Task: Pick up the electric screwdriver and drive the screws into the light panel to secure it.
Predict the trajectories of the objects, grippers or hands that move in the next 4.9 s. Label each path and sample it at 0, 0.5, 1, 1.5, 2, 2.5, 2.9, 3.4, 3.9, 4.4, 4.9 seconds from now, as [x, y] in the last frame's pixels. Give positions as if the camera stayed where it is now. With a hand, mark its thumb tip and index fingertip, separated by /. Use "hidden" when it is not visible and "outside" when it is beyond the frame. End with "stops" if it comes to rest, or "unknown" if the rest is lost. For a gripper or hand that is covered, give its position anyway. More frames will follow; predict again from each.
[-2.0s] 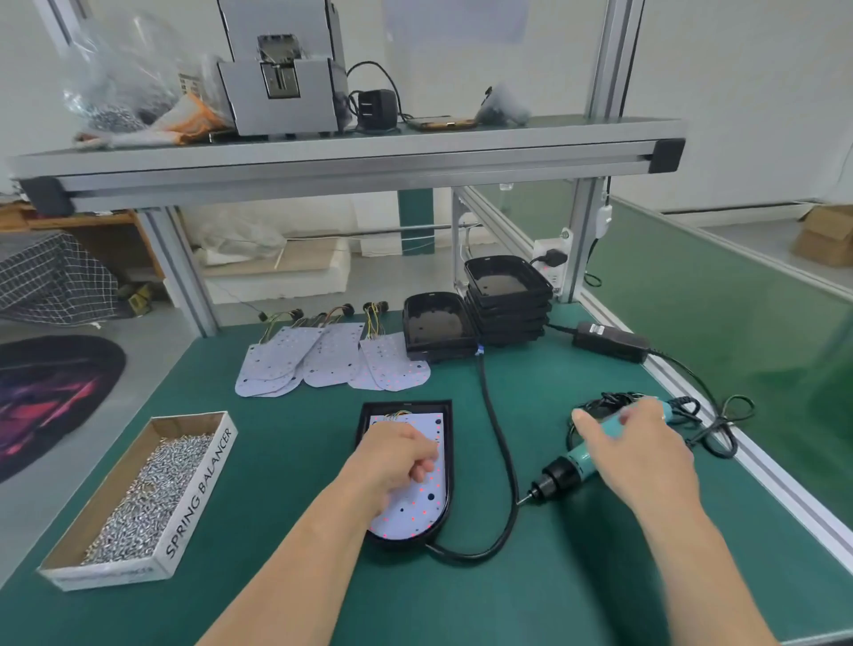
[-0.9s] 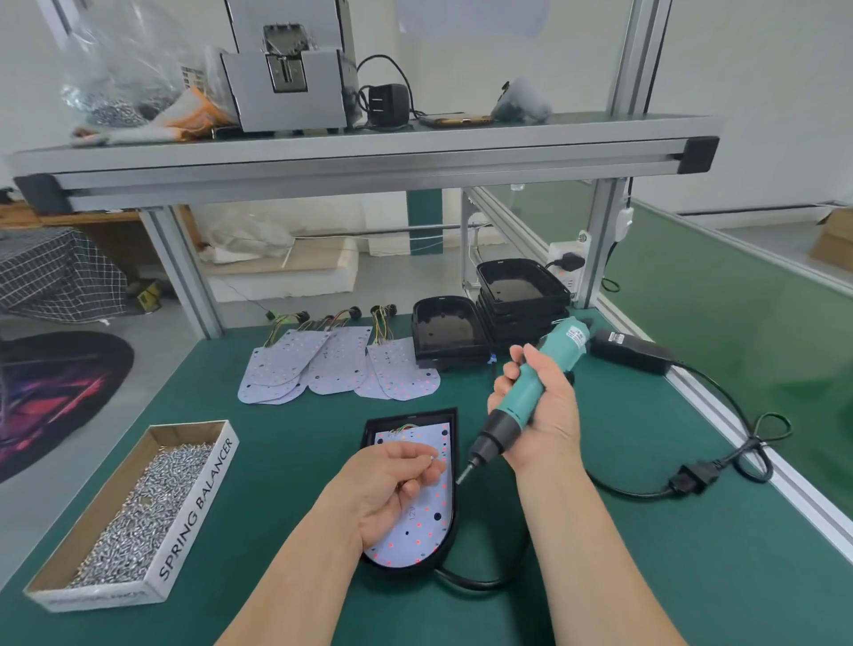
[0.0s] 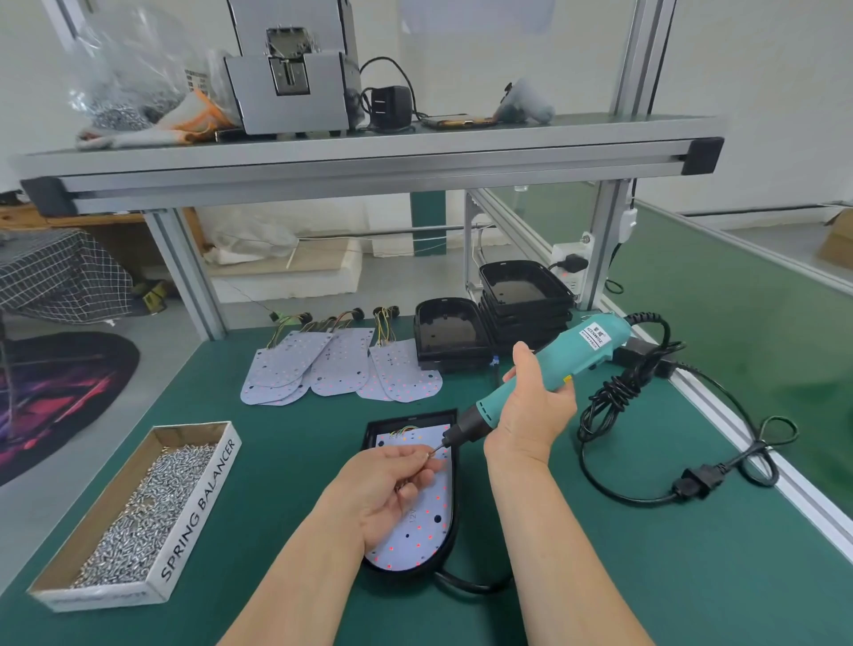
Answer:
teal electric screwdriver: [544, 376] [541, 387] [542, 394] [549, 371] [519, 331] [512, 341] [506, 339] [503, 339] [490, 338] [491, 341] [502, 343]
small silver screw: [435, 450] [430, 453] [427, 453] [434, 442] [455, 440] hidden hidden hidden hidden hidden hidden
left hand: [427, 459]/[434, 457] [421, 465]/[423, 457] [418, 463]/[421, 454] [405, 457]/[416, 457] [445, 449]/[440, 438] [445, 452]/[434, 460] [447, 450]/[438, 451] [448, 452]/[437, 455] stops
right hand: [516, 344]/[526, 360] [508, 361]/[520, 374] [513, 365]/[523, 378] [524, 338]/[531, 354] [488, 314]/[501, 332] [476, 329]/[490, 345] [470, 327]/[486, 344] [467, 328]/[485, 348] [455, 327]/[473, 342] [455, 335]/[474, 351] [461, 331]/[470, 337]

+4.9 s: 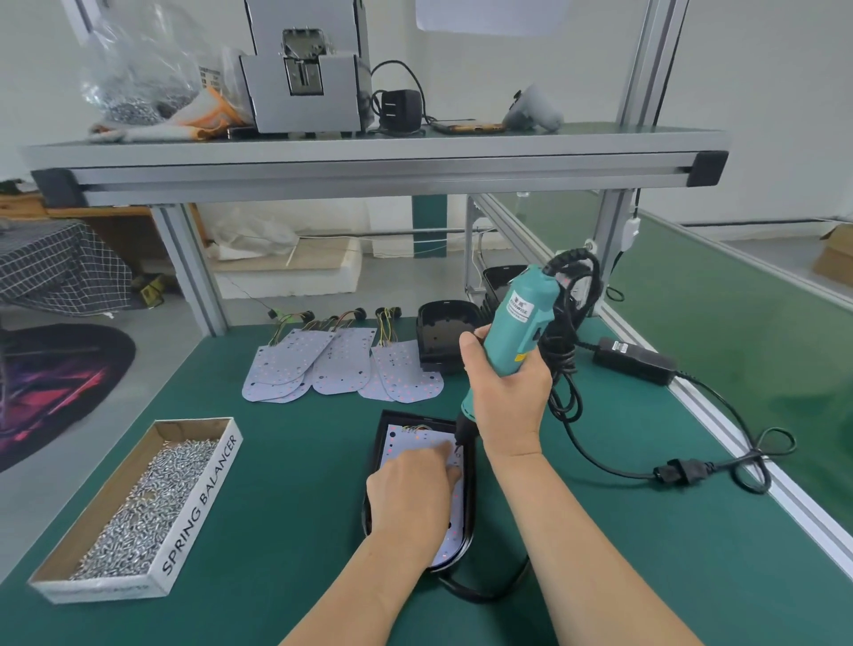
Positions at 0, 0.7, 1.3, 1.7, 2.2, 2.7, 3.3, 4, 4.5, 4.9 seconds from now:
teal electric screwdriver: [508, 346] [558, 397] [585, 430] [584, 427] [581, 419] [563, 410] [502, 387] [476, 404] [461, 401] [500, 399]
small silver screw: hidden hidden [422, 494] [428, 495] [427, 491] [424, 493] [415, 517] [413, 537] [412, 540] hidden
left hand: [448, 454]/[437, 462] [391, 478]/[406, 467] [414, 502]/[429, 488] [423, 510]/[439, 501] [421, 504]/[435, 493] [415, 499]/[427, 474] [412, 498]/[376, 510] [417, 496]/[397, 496] stops
right hand: [467, 334]/[475, 340] [540, 357]/[546, 379] [570, 383]/[572, 396] [571, 382]/[571, 406] [565, 375]/[569, 395] [539, 370]/[546, 399] [462, 364]/[474, 391] [436, 389]/[456, 419] [418, 392]/[441, 421] [451, 379]/[455, 399]

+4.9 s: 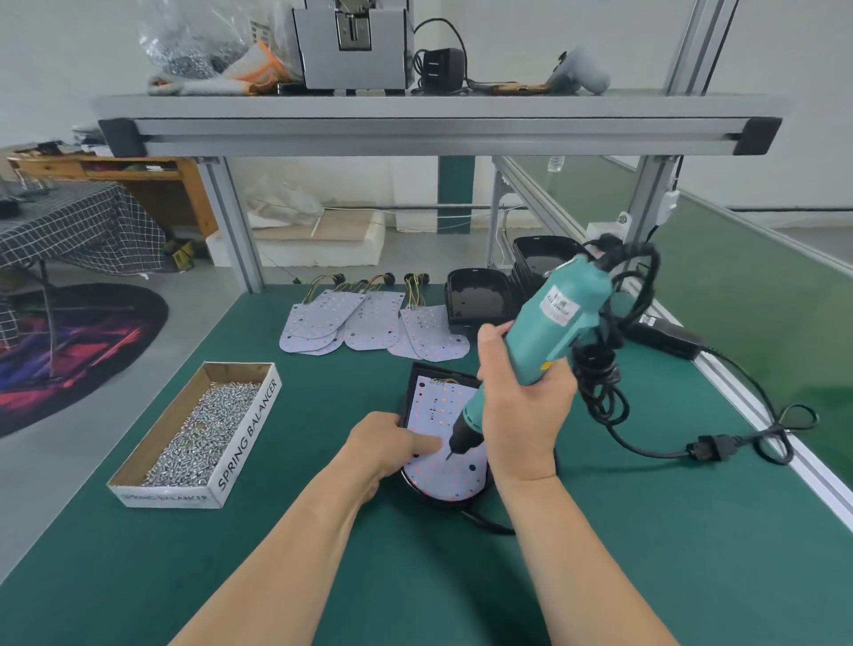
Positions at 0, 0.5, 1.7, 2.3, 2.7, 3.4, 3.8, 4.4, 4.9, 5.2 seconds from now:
teal electric screwdriver: [533, 346] [580, 360] [617, 325] [616, 329] [607, 337] [504, 280] [474, 287] [444, 286] [489, 271] [627, 296]
small silver screw: hidden [372, 423] [448, 409] [452, 412] [456, 407] [433, 376] [418, 384] hidden hidden hidden
left hand: [443, 447]/[424, 442] [364, 438]/[377, 409] [443, 423]/[457, 413] [449, 428]/[449, 413] [452, 422]/[453, 406] [440, 410]/[419, 422] [442, 412]/[430, 424] [437, 412]/[424, 426] [443, 414]/[427, 425] [436, 419]/[426, 425]
right hand: [488, 326]/[490, 345] [548, 325]/[556, 350] [588, 283]/[593, 305] [586, 291]/[588, 317] [586, 299]/[596, 308] [479, 262]/[488, 282] [449, 272]/[457, 293] [414, 284]/[433, 304] [453, 253]/[461, 278] [595, 271]/[600, 293]

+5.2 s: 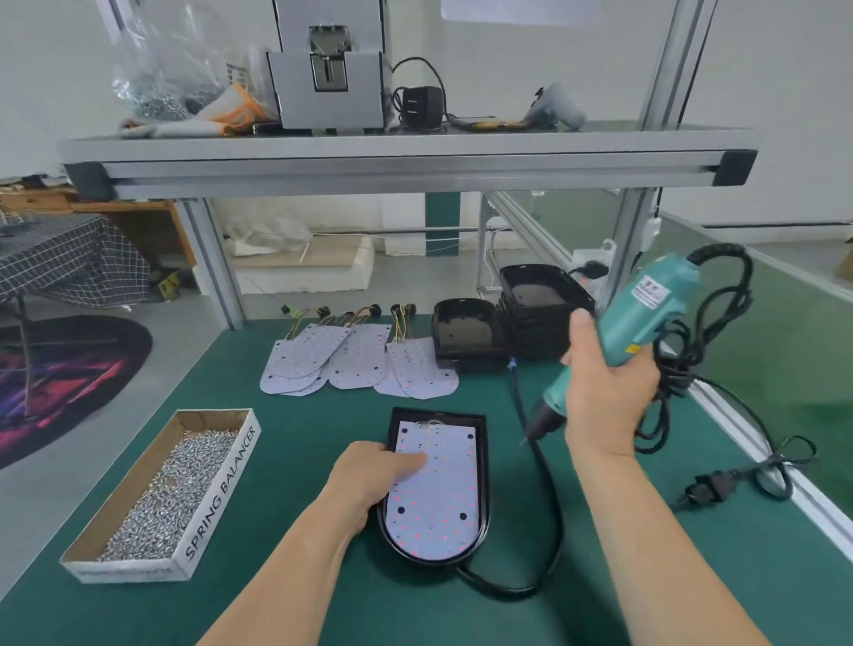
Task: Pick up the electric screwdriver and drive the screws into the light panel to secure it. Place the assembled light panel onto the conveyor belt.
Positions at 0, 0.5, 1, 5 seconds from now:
teal electric screwdriver: [617, 340] [628, 439] stops
right hand: [583, 311]/[589, 333] [598, 415]/[636, 425] [486, 431]/[532, 426] unknown

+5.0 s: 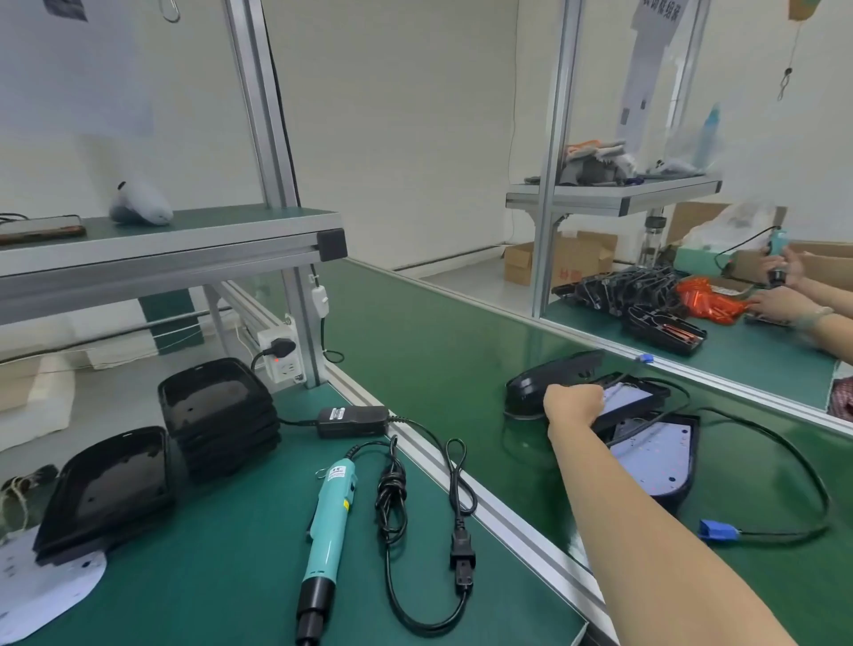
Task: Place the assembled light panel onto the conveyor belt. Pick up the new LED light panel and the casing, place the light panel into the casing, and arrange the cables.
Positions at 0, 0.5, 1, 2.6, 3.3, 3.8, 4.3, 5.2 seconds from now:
empty black plastic casing: [111, 486] [111, 486] [111, 486] [113, 473] outside hidden hidden outside

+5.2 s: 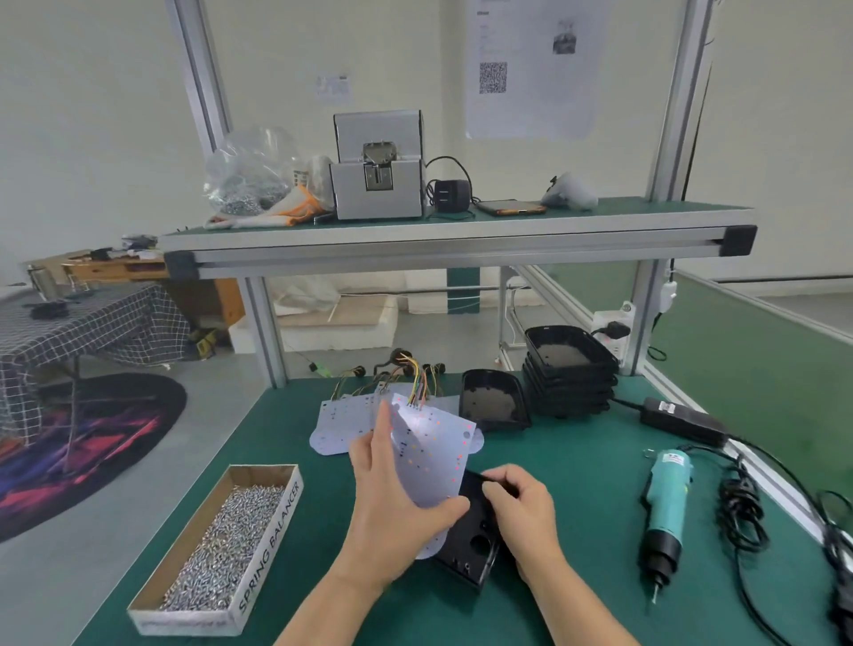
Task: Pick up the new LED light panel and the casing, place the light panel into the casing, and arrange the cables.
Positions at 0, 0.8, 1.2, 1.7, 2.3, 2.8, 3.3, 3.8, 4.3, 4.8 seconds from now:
empty black plastic casing: [469, 530] [455, 521] [455, 521] [455, 521] [455, 521] [469, 505] [476, 478] [465, 433] [490, 459] [470, 554]
white LED panel with black cable: [426, 459] [440, 466] [399, 390] [359, 402] [392, 508] [397, 532] [410, 516] [405, 488] [417, 519] [449, 492]
left hand: [466, 500]/[388, 397] [456, 490]/[431, 471] [411, 391]/[408, 352] [351, 384]/[374, 374] [399, 493]/[402, 500] [398, 510]/[410, 502] [410, 497]/[419, 489] [403, 474]/[401, 459] [427, 501]/[432, 487] [464, 479]/[477, 459]
right hand: [486, 491]/[477, 484] [451, 405]/[451, 392] [488, 462]/[462, 410] [522, 425]/[504, 438] [545, 429]/[524, 460] [535, 409]/[531, 456] [537, 387]/[524, 423] [524, 414]/[511, 436] [529, 439]/[517, 398] [505, 419]/[465, 428]

